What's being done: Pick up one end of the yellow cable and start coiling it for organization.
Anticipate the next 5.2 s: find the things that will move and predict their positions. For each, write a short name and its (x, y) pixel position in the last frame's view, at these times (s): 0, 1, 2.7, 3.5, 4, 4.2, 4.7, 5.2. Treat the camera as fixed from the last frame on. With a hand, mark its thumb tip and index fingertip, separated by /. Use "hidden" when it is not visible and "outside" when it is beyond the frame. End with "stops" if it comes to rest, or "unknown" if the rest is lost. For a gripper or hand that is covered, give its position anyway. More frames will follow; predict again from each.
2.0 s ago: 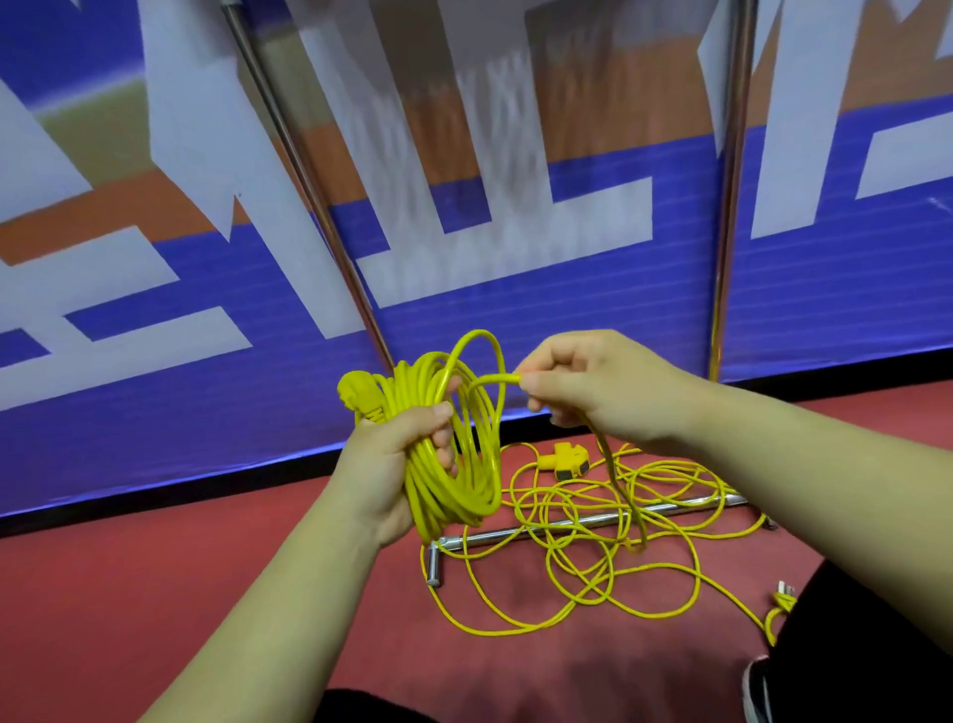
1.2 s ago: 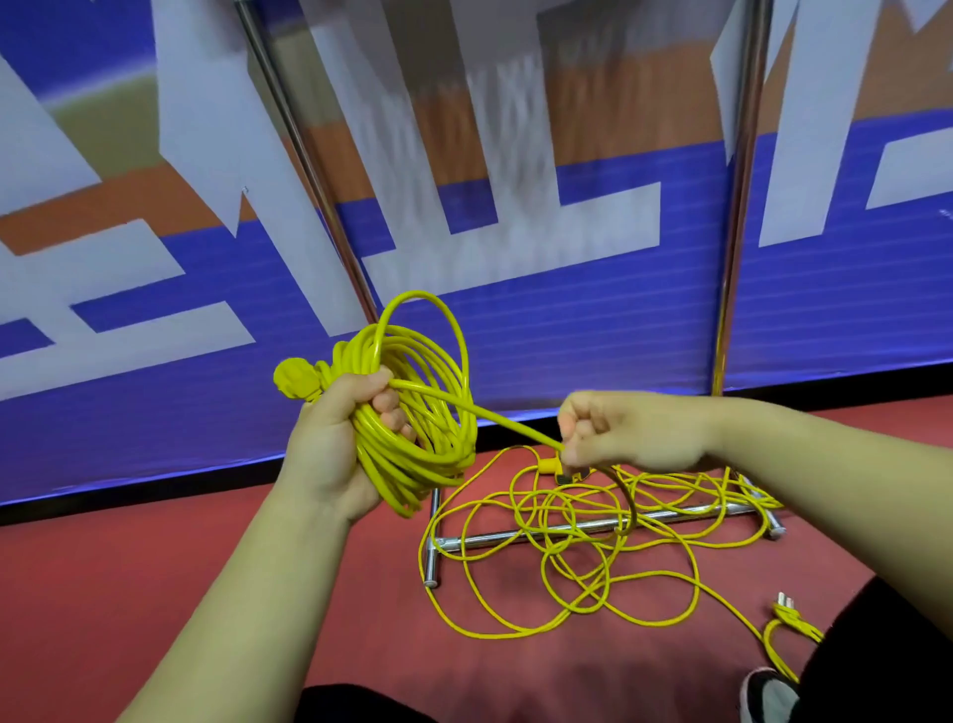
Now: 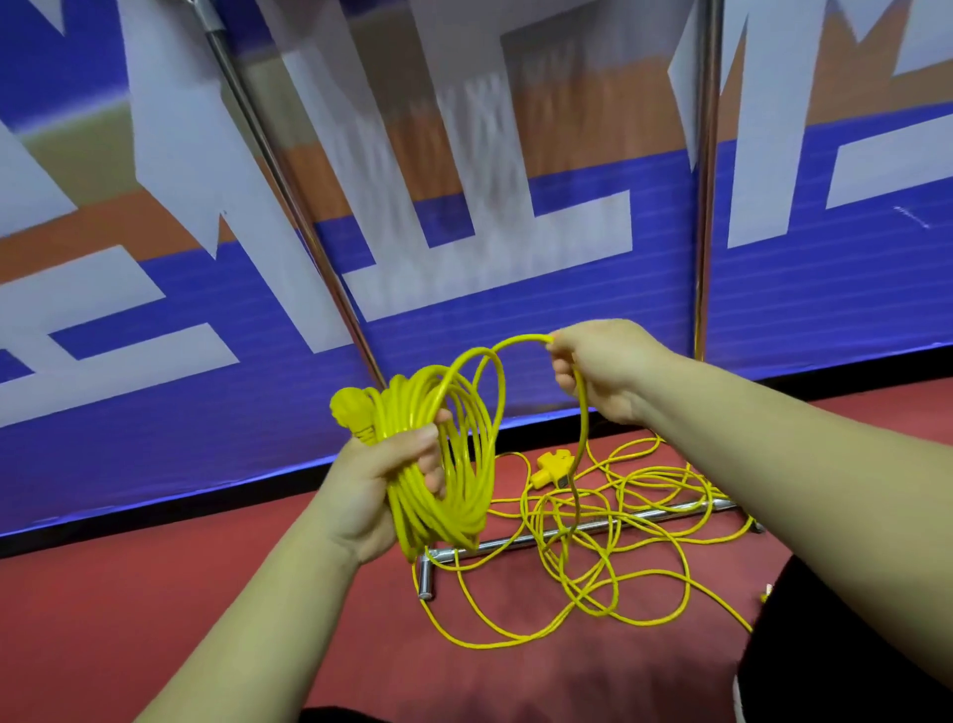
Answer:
yellow extension cord with multi-socket head: (436, 452) (441, 461) (373, 426) (399, 444) (454, 430) (460, 419) (426, 422) (376, 464)
left hand: (448, 444)/(460, 422) (444, 384)/(454, 393) (356, 369)/(366, 370) (429, 420)/(428, 403) (478, 418)/(486, 394) (486, 406)/(491, 405) (436, 400)/(436, 396) (376, 406)/(376, 406)
right hand: (552, 347)/(547, 349) (451, 429)/(460, 408) (518, 451)/(537, 427) (539, 379)/(555, 380) (514, 403)/(518, 383) (532, 404)/(554, 375) (583, 504)/(589, 473) (560, 347)/(593, 324)

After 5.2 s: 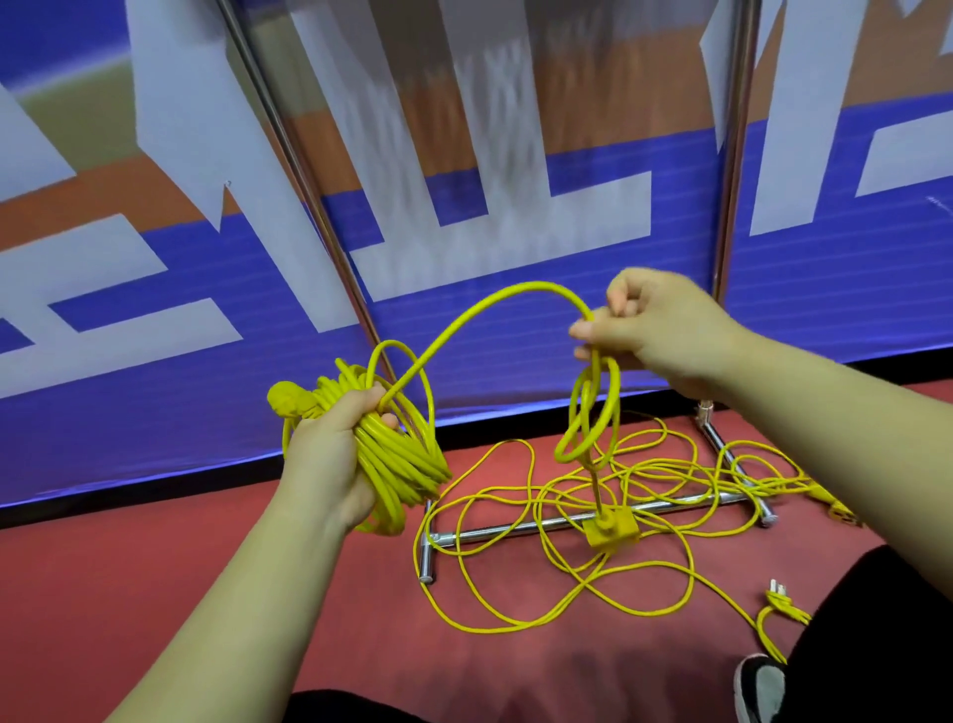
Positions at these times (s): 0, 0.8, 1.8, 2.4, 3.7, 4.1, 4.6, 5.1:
yellow extension cord with multi-socket head: (384, 447) (406, 463) (394, 546) (417, 592) (427, 470) (379, 433) (368, 427) (343, 449)
left hand: (384, 388)/(385, 387) (414, 397)/(409, 400) (450, 519)/(427, 519) (454, 559)/(444, 560) (435, 365)/(454, 402) (420, 386)/(423, 385) (378, 360)/(392, 362) (345, 372)/(340, 397)
right hand: (580, 331)/(616, 308) (561, 420)/(575, 405) (599, 597)/(597, 571) (581, 668)/(610, 643) (544, 415)/(558, 282) (497, 428)/(495, 296) (485, 424)/(476, 300) (559, 354)/(552, 340)

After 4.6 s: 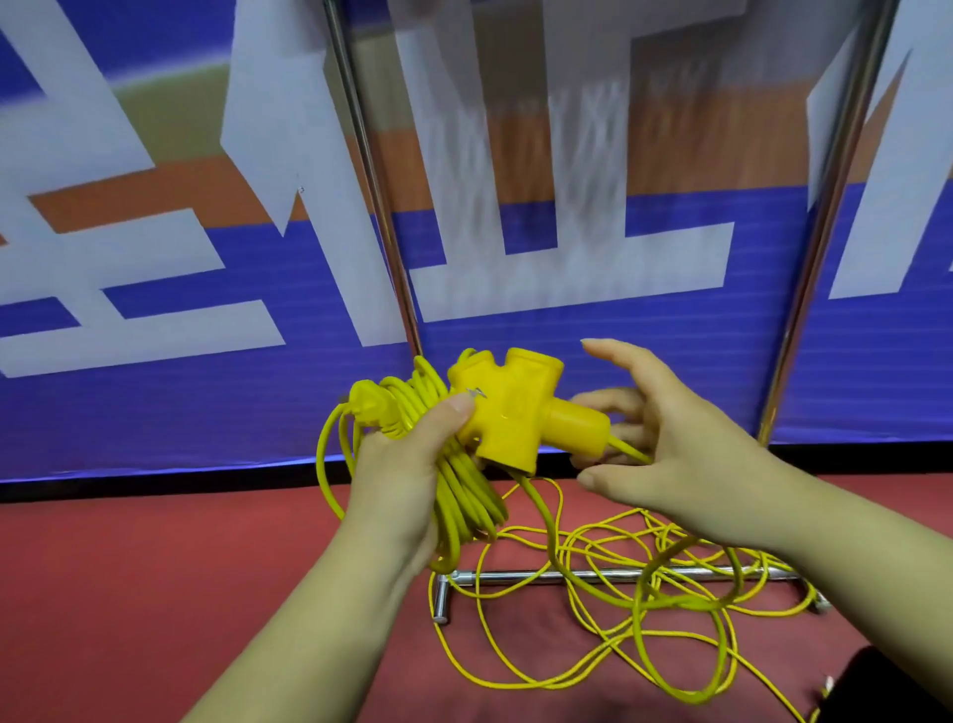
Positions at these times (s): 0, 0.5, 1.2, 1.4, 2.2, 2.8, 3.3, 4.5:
yellow extension cord with multi-socket head: (447, 470) (409, 486) (438, 479) (445, 477) (513, 454) (512, 472) (537, 456) (564, 471)
left hand: (472, 399)/(472, 398) (416, 402)/(408, 428) (452, 412)/(443, 424) (489, 434)/(467, 437) (567, 441)/(546, 454) (554, 443)/(534, 455) (623, 453)/(554, 459) (608, 490)/(600, 465)
right hand: (576, 482)/(580, 345) (653, 410)/(646, 394) (670, 493)/(629, 448) (658, 466)/(622, 421) (680, 481)/(620, 408) (667, 411)/(657, 402) (632, 408)/(641, 390) (654, 463)/(646, 451)

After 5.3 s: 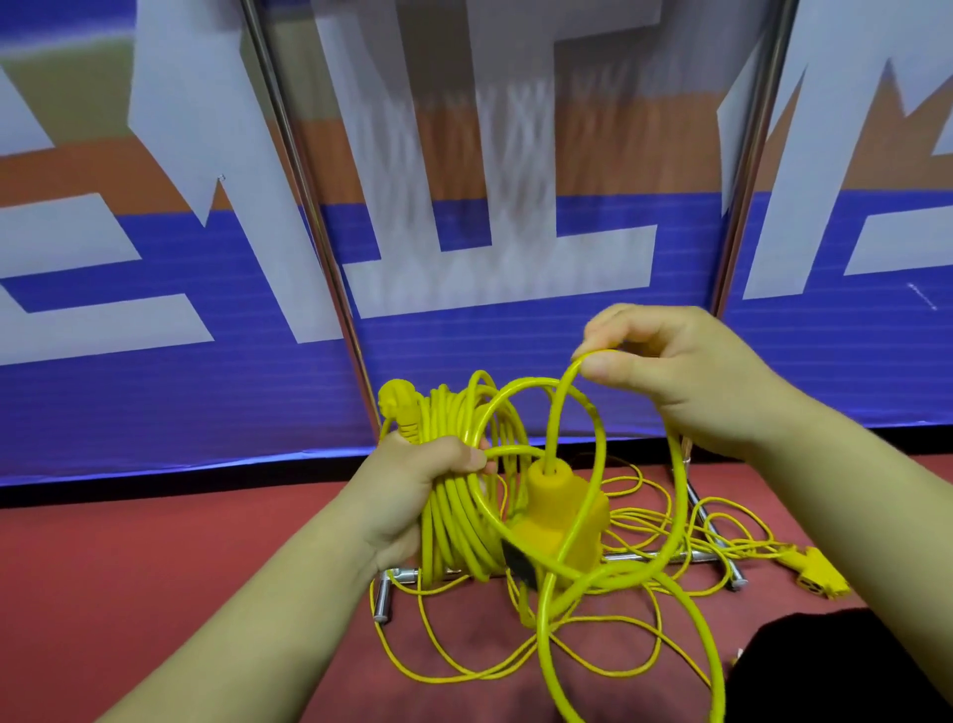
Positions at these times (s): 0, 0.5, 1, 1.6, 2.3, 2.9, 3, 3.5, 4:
yellow extension cord with multi-socket head: (465, 484) (438, 489) (471, 521) (409, 498) (386, 479) (404, 468) (402, 467) (351, 485) (399, 480)
left hand: (490, 472)/(492, 458) (458, 454)/(461, 460) (497, 454)/(484, 462) (436, 444)/(423, 452) (404, 419)/(398, 427) (428, 423)/(420, 420) (423, 422)/(417, 418) (368, 421)/(365, 425) (408, 457)/(419, 436)
right hand: (586, 371)/(575, 367) (615, 314)/(616, 322) (614, 288)/(605, 301) (671, 291)/(672, 295) (618, 489)/(613, 482) (472, 528)/(504, 495) (476, 529)/(503, 500) (547, 421)/(561, 411) (547, 448)/(554, 437)

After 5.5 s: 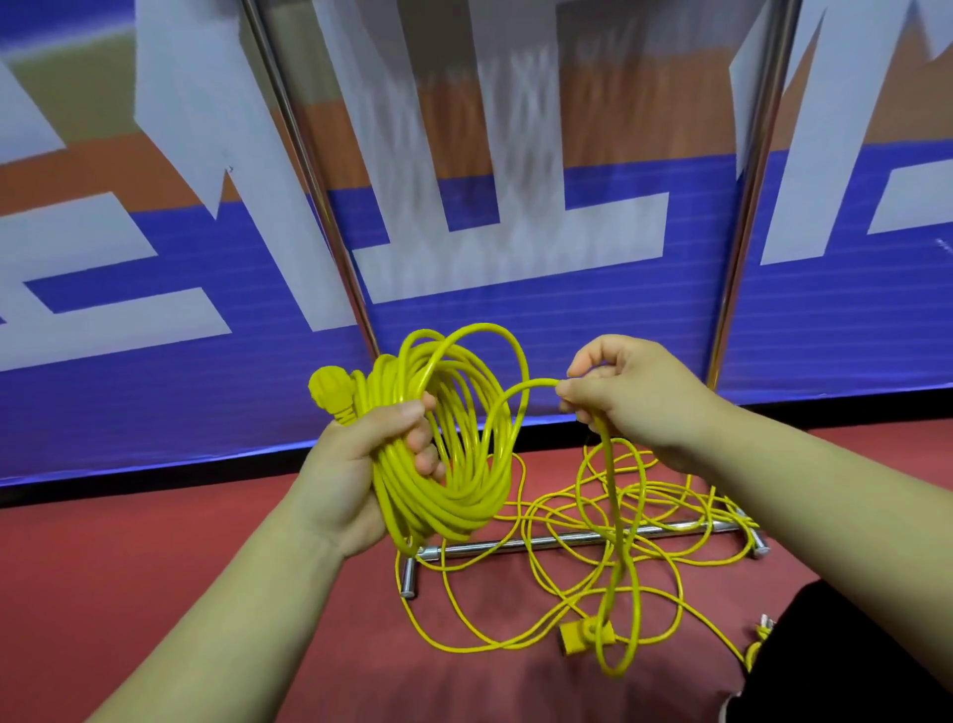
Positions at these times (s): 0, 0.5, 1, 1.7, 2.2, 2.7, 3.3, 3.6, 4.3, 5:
yellow extension cord with multi-socket head: (439, 443) (447, 455) (434, 445) (483, 456) (492, 444) (413, 405) (384, 447) (416, 451) (406, 409) (380, 407)
left hand: (431, 421)/(442, 407) (462, 423)/(461, 425) (456, 419)/(460, 413) (518, 446)/(522, 441) (527, 441)/(527, 441) (431, 364)/(427, 356) (409, 410)/(410, 410) (445, 402)/(452, 404) (424, 361)/(425, 368) (401, 359)/(402, 368)
right hand: (558, 389)/(573, 380) (571, 397)/(583, 394) (562, 387)/(562, 375) (538, 363)/(552, 344) (546, 361)/(578, 361) (491, 503)/(517, 489) (507, 408)/(530, 394) (488, 417)/(522, 398) (509, 456)/(543, 428) (450, 424)/(476, 408)

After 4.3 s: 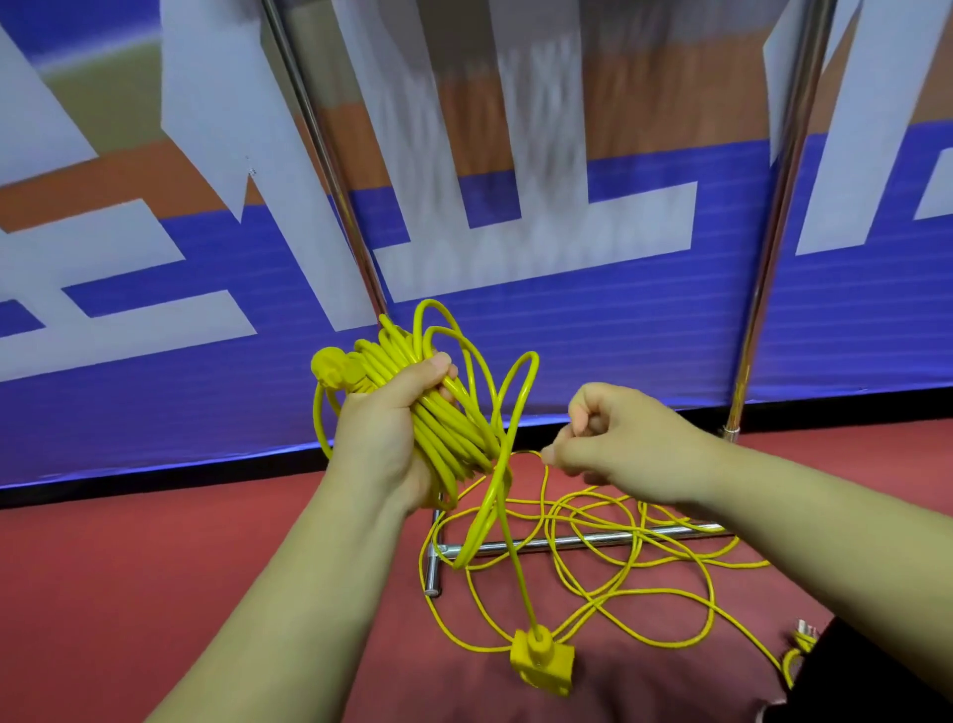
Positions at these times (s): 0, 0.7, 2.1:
yellow extension cord with multi-socket head: (432, 410) (406, 409) (387, 422)
left hand: (449, 361)/(451, 368) (427, 359)/(428, 369) (390, 357)/(394, 365)
right hand: (538, 458)/(572, 429) (476, 425)/(502, 408) (494, 545)/(519, 504)

